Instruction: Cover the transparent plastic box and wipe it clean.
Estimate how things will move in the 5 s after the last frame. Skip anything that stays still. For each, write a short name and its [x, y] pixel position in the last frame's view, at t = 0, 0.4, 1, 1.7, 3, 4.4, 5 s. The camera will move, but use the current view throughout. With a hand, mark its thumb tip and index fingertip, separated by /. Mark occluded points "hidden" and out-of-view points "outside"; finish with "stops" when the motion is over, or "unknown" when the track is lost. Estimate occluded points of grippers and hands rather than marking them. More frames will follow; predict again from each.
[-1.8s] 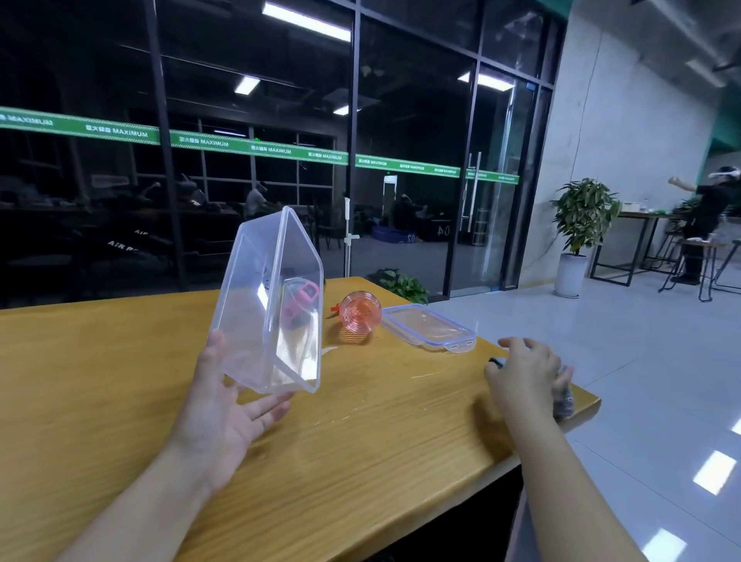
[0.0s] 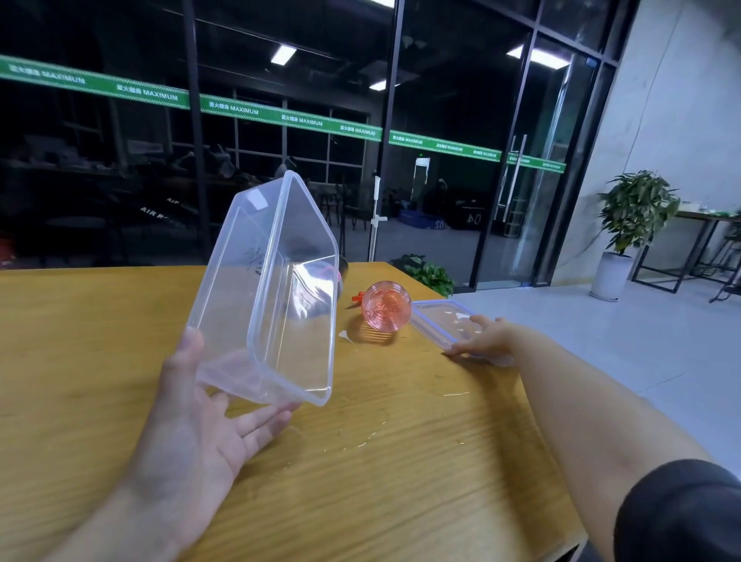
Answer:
clear plastic box: [269, 295] [269, 294] [270, 295] [265, 294] [162, 259] [143, 319] [189, 315]
clear lid with blue rim: [454, 324] [455, 327] [454, 327] [452, 253] [215, 236] [142, 286] [184, 289]
left hand: [188, 358]/[270, 348] [202, 353]/[256, 324] [210, 357]/[264, 334] [205, 325]/[248, 322] [174, 328]/[206, 284] [168, 337]/[201, 317] [99, 287]/outside
right hand: [443, 351]/[472, 316] [449, 357]/[471, 314] [455, 355]/[474, 319] [453, 282]/[480, 253] [211, 315]/[231, 257] [216, 312]/[225, 291] [285, 299]/[279, 287]

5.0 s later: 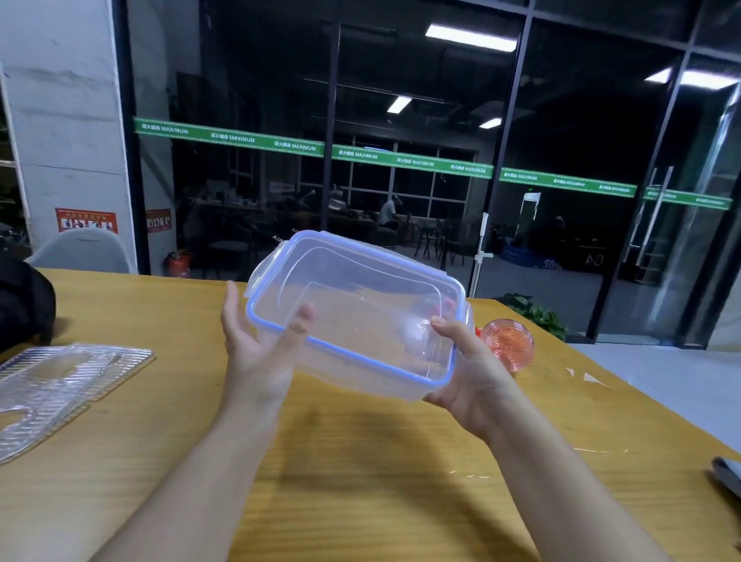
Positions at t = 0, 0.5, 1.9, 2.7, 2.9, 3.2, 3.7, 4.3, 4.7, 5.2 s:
clear plastic box: [357, 328] [365, 339] [366, 330] [361, 344] [362, 342] [363, 349] [360, 339] [369, 335] [382, 362] [385, 354]
clear lid with blue rim: [357, 307] [370, 307] [368, 289] [362, 314] [363, 313] [365, 322] [360, 328] [370, 320] [382, 355] [385, 351]
left hand: [318, 299]/[239, 269] [350, 355]/[304, 279] [336, 323]/[292, 289] [293, 331]/[267, 300] [291, 313]/[272, 300] [301, 320]/[290, 311] [294, 321]/[302, 352] [292, 302]/[285, 294] [313, 300]/[306, 274] [324, 290]/[314, 258]
right hand: [427, 324]/[420, 314] [440, 322]/[418, 321] [415, 337]/[452, 276] [421, 330]/[416, 310] [429, 326]/[416, 310] [442, 324]/[421, 313] [441, 320]/[434, 285] [447, 324]/[435, 300] [428, 325]/[434, 298] [452, 298]/[451, 320]

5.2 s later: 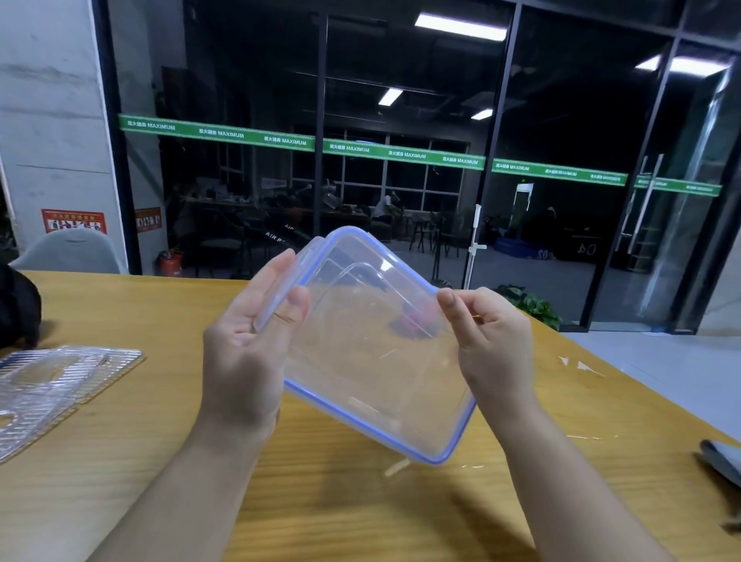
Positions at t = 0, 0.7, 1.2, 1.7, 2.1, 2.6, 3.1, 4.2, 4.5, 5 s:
clear plastic box: [373, 348] [374, 332] [369, 354] [362, 352] [368, 351] [323, 312] [227, 306] outside outside [10, 360]
clear lid with blue rim: [373, 344] [374, 324] [369, 348] [362, 345] [368, 342] [322, 299] [230, 280] outside outside [1, 330]
left hand: [308, 284]/[298, 252] [282, 280]/[270, 243] [256, 273]/[311, 291] [240, 276]/[290, 292] [299, 307]/[296, 296] [240, 293]/[240, 287] [189, 342]/[108, 244] [20, 359]/outside [22, 366]/outside [59, 393]/outside
right hand: [440, 289]/[440, 312] [453, 294]/[418, 303] [444, 300]/[407, 326] [445, 300]/[410, 325] [445, 306]/[417, 317] [357, 317]/[375, 298] [284, 292]/[279, 311] [98, 326]/[101, 361] [96, 322]/[97, 360] [142, 305]/[130, 340]

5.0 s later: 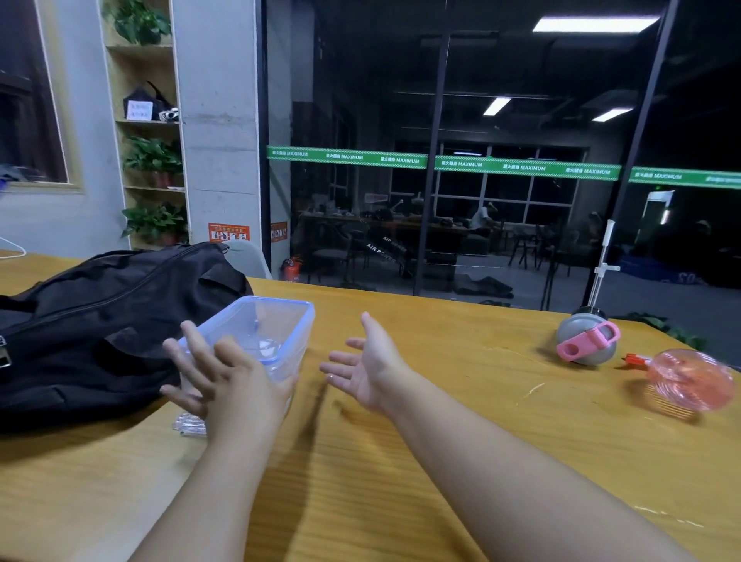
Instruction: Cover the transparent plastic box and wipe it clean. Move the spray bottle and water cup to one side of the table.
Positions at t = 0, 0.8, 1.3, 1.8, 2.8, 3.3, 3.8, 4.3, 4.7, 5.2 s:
pink spray bottle: [689, 379] [689, 379] [689, 379] [683, 371] [554, 301] [437, 320] [440, 313] [393, 315] [339, 308] [330, 308]
left hand: [302, 378]/[238, 355] [484, 335]/[456, 380] [491, 359]/[494, 378] [461, 371]/[490, 378] [466, 361]/[472, 352] [449, 309]/[396, 291] [460, 317]/[415, 286] [345, 315]/[343, 291] [312, 332]/[316, 311] [286, 329]/[304, 314]
right hand: [359, 316]/[339, 342] [549, 326]/[531, 346] [670, 355]/[662, 337] [656, 379]/[703, 356] [553, 305]/[587, 289] [438, 350]/[464, 313] [444, 275]/[418, 298] [394, 278]/[398, 278] [336, 280]/[349, 279] [319, 300]/[343, 284]

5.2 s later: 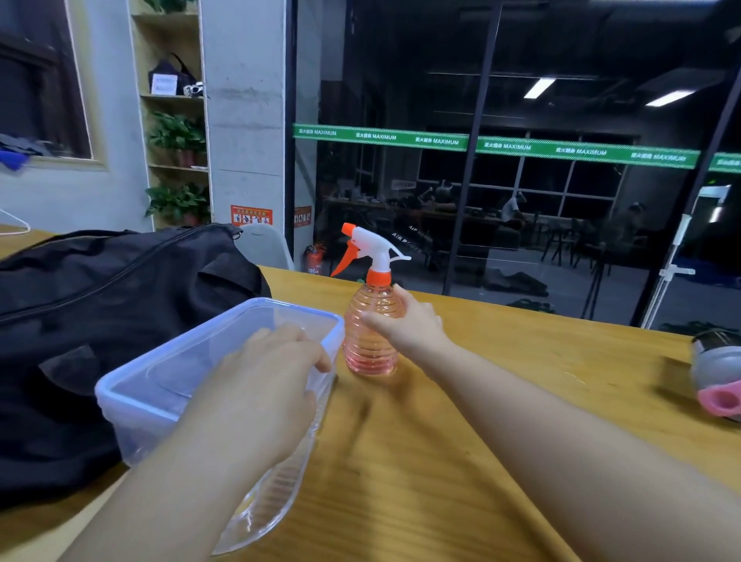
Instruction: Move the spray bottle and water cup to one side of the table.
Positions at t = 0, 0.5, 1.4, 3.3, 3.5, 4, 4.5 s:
pink spray bottle: [373, 321] [325, 304] [310, 290] stops
shaker cup with gray and pink lid: [719, 371] [719, 371] [719, 371] [679, 327] [590, 305] [438, 284] [390, 296]
left hand: [315, 361]/[342, 338] [330, 354]/[358, 328] [455, 411]/[460, 410] [509, 460]/[503, 437] [481, 467]/[497, 430] [468, 459]/[473, 430] [451, 410]/[463, 406]
right hand: [359, 309]/[389, 286] [353, 291]/[336, 315] [507, 325]/[500, 317] [659, 359]/[704, 302] [579, 341]/[622, 277] [441, 245]/[457, 258] [397, 229]/[418, 255]

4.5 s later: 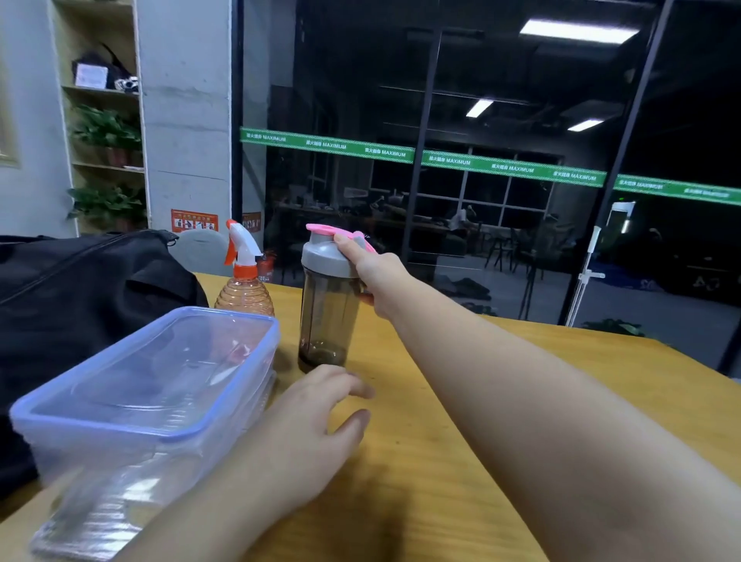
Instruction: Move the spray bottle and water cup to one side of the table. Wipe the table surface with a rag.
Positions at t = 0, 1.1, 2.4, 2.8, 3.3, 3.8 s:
shaker cup with gray and pink lid: [330, 301] [303, 296] stops
left hand: [375, 401]/[386, 397] [374, 407]/[384, 386] outside outside outside outside
right hand: [333, 237]/[355, 262] [389, 303]/[383, 320] outside outside outside outside

